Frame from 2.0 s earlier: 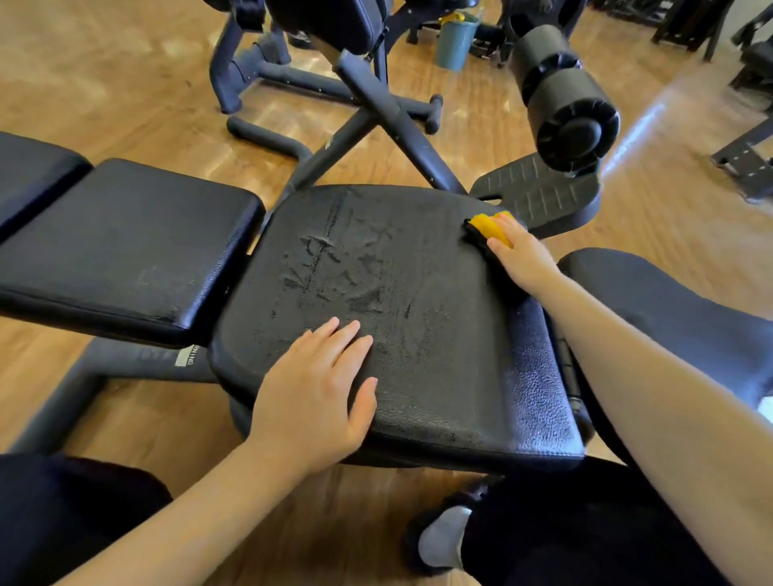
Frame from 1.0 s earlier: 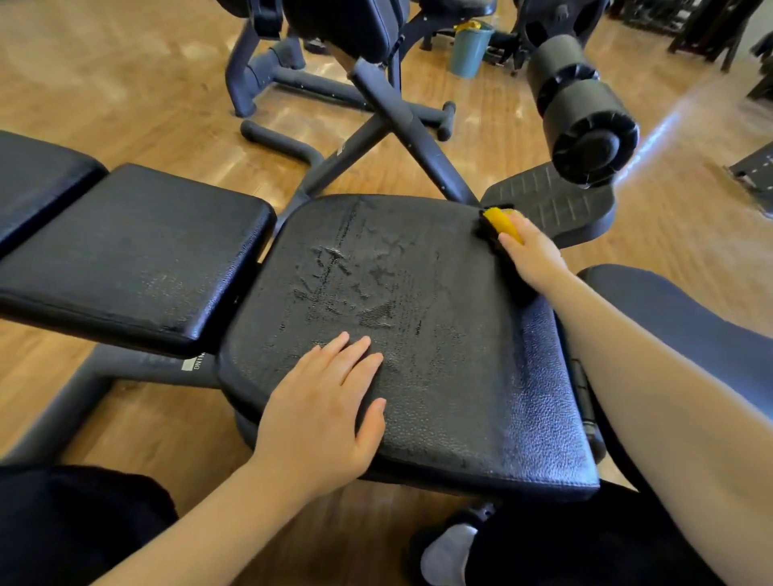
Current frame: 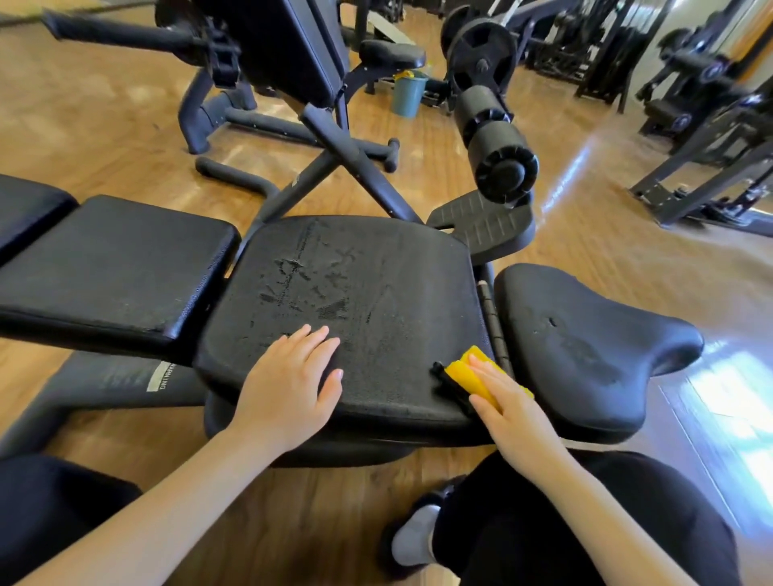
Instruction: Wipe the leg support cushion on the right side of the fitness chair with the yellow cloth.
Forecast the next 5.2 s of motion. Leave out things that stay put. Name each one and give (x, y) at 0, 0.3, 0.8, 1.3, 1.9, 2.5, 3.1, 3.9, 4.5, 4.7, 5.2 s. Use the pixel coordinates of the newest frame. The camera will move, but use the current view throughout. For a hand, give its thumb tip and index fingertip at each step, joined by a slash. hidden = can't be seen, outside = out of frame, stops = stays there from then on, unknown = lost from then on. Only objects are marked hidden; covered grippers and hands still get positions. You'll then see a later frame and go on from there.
yellow cloth with black trim: (475, 377) (471, 357) (458, 238) (385, 337) (400, 252) (322, 286) (255, 327) (241, 283) (282, 222) (332, 207) (322, 208)
left hand: (337, 367)/(329, 349) (351, 379)/(343, 357) (374, 402)/(367, 371) (341, 388)/(328, 371) (326, 390)/(264, 319) (300, 399)/(228, 325) (263, 392)/(195, 323) (265, 358)/(212, 308) (274, 335)/(228, 287) (272, 326)/(225, 279) (260, 324)/(220, 277)
right hand: (464, 391)/(447, 355) (461, 372)/(450, 331) (450, 245)/(451, 227) (376, 356)/(361, 324) (388, 262)/(385, 240) (316, 304)/(300, 271) (250, 355)/(217, 318) (232, 300)/(220, 284) (276, 235)/(275, 215) (326, 219)/(332, 217) (317, 217)/(316, 205)

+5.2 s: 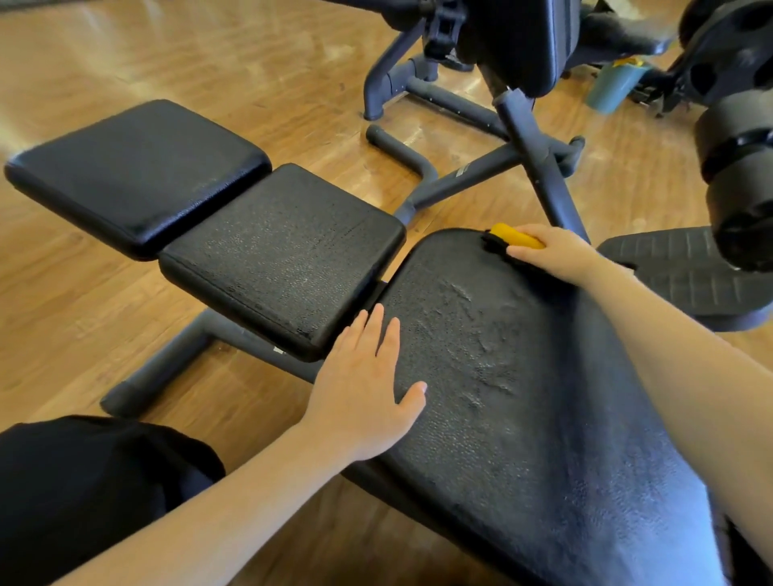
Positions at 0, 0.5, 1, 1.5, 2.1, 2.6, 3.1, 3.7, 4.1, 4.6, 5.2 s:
yellow cloth with black trim: (515, 238) (491, 230) (555, 249) (622, 295) (672, 325) (678, 352) (685, 445) (709, 550) (738, 525) outside outside
left hand: (425, 371)/(396, 300) (430, 378)/(402, 301) (443, 398)/(413, 313) (432, 405)/(397, 332) (435, 397)/(397, 335) (437, 367)/(408, 308) (427, 378)/(401, 317) (428, 384)/(402, 325) (444, 388)/(423, 330) (448, 390)/(430, 332) (459, 420)/(442, 357)
right hand: (507, 249)/(505, 231) (484, 238)/(483, 228) (547, 257)/(552, 247) (605, 305)/(610, 304) (658, 331)/(664, 323) (675, 363)/(673, 337) (686, 461)/(685, 426) (702, 566)/(710, 516) (721, 532)/(722, 483) outside/(731, 569) outside

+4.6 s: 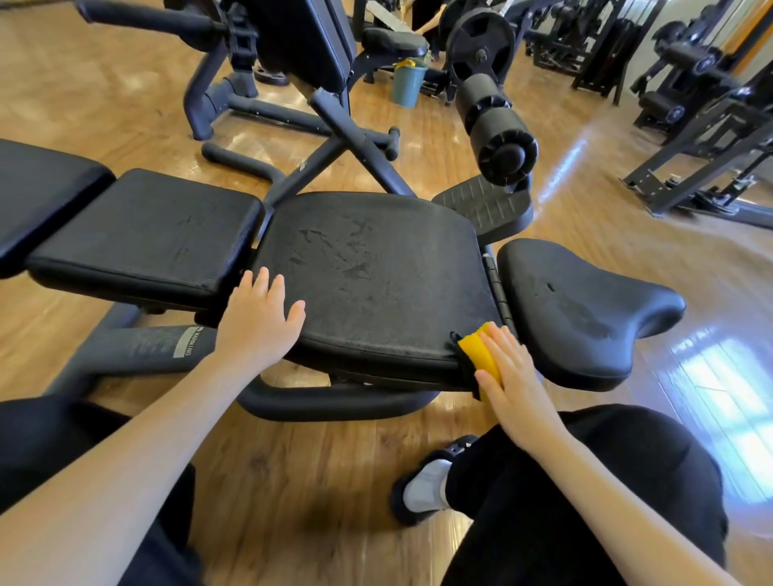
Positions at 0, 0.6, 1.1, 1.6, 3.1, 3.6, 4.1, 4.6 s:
yellow cloth with black trim: (481, 355) (457, 379) (455, 382) (445, 378) (332, 357) (266, 346) (246, 339) (273, 313)
left hand: (300, 297)/(278, 269) (312, 310)/(291, 281) (301, 319)/(281, 287) (305, 327)/(275, 291) (330, 399)/(287, 310) (271, 382)/(207, 288) (264, 366)/(191, 294) (260, 363)/(189, 304)
right hand: (474, 366)/(476, 328) (439, 389)/(446, 351) (437, 403)/(442, 358) (421, 405)/(429, 359) (307, 377)/(312, 320) (257, 367)/(228, 331) (236, 363)/(214, 345) (263, 328)/(243, 295)

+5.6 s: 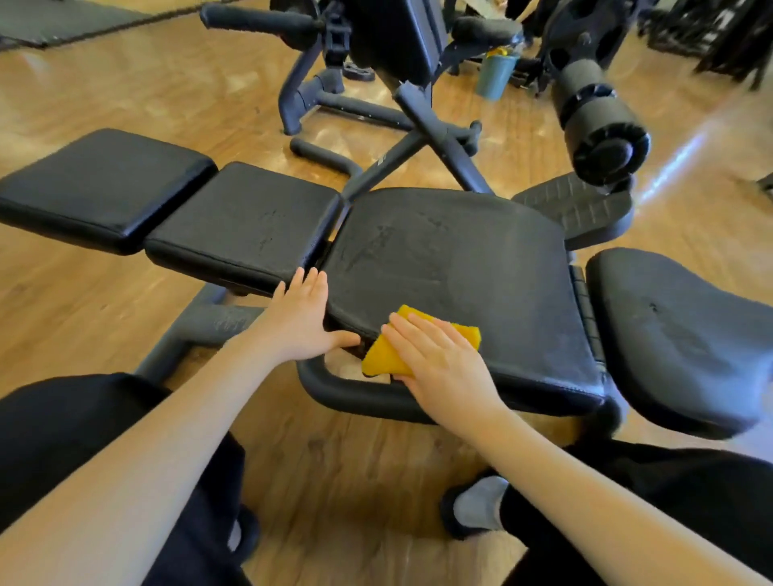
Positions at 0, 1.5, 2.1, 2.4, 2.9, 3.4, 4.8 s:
yellow cloth with black trim: (408, 343) (610, 410) (602, 373) (668, 400) (725, 381) (669, 330) (724, 299)
left hand: (358, 331)/(324, 265) (577, 408)/(547, 350) (564, 374)/(542, 330) (562, 368)/(537, 320) (637, 360)/(620, 306) (607, 397)/(591, 345) (646, 378)/(635, 326)
right hand: (402, 389)/(388, 336) (605, 419)/(621, 380) (603, 381)/(610, 345) (660, 412)/(651, 381) (684, 393)/(690, 367) (648, 340)/(662, 322) (700, 292)/(704, 304)

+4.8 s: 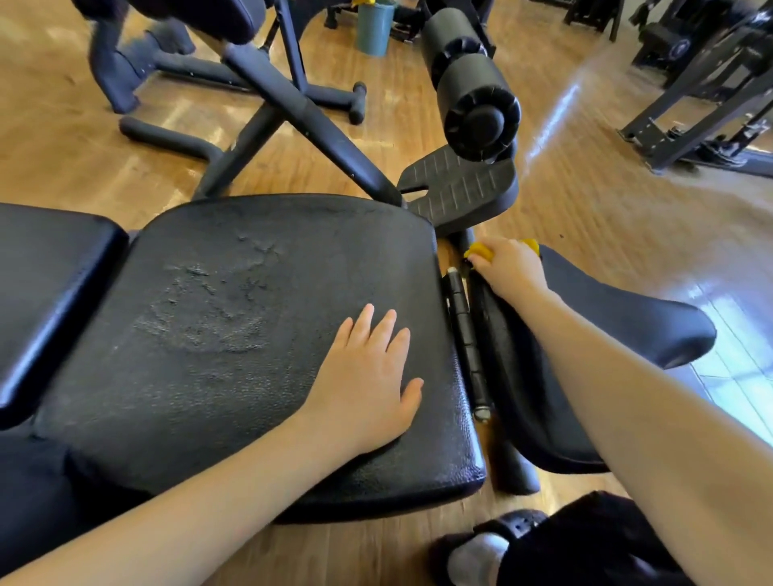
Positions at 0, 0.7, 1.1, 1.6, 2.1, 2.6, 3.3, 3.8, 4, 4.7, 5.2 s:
yellow cloth with black trim: (493, 250) (468, 386) (523, 379) (508, 257) (480, 313) (532, 379) (512, 262) (499, 353) (511, 379) (554, 276) (510, 330)
left hand: (421, 369)/(407, 311) (353, 358)/(342, 315) (402, 380)/(393, 327) (391, 392)/(370, 365) (364, 352)/(356, 308) (384, 363)/(378, 316) (388, 368)/(380, 325) (362, 352)/(357, 311) (365, 353)/(361, 312) (395, 404)/(382, 376) (370, 357)/(366, 322)
right hand: (472, 249)/(481, 258) (436, 414)/(429, 390) (485, 383)/(483, 363) (484, 257)/(493, 264) (454, 317)/(460, 294) (497, 387)/(494, 363) (493, 265)/(498, 265) (468, 359)/(469, 333) (476, 389)/(475, 359) (535, 280)/(536, 273) (484, 337)/(483, 314)

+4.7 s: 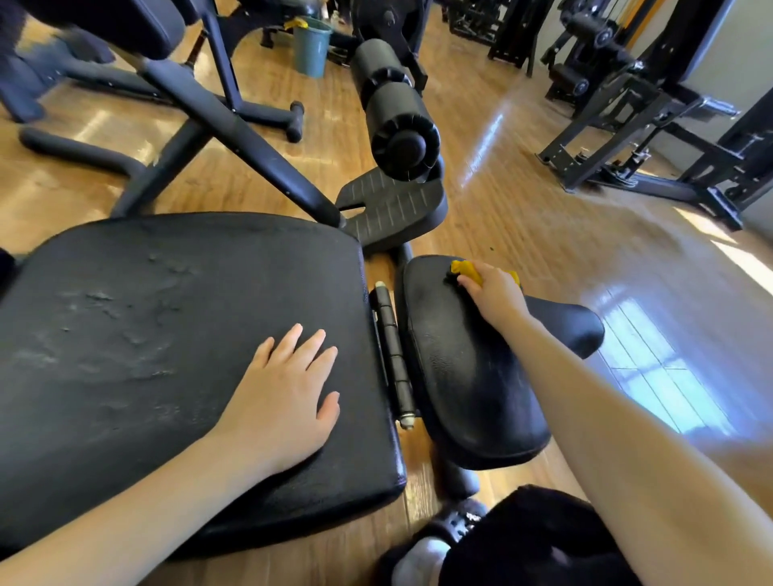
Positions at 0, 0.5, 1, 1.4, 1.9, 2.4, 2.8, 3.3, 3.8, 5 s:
yellow cloth with black trim: (478, 273) (442, 324) (491, 337) (498, 281) (458, 350) (542, 322) (549, 306) (489, 285) (483, 286) (450, 391)
left hand: (328, 400)/(317, 374) (304, 356)/(301, 322) (317, 372)/(317, 327) (331, 391)/(318, 371) (297, 357)/(296, 320) (327, 359)/(327, 325) (311, 387)/(301, 369) (317, 378)/(308, 361) (311, 366)/(302, 350) (319, 348)/(325, 313)
right hand: (462, 277)/(463, 271) (418, 332)/(418, 311) (462, 346)/(461, 325) (490, 287)/(493, 286) (435, 356)/(429, 337) (523, 325)/(520, 308) (532, 299)/(525, 300) (472, 283)/(479, 290) (466, 292)/(465, 286) (428, 419)/(409, 396)

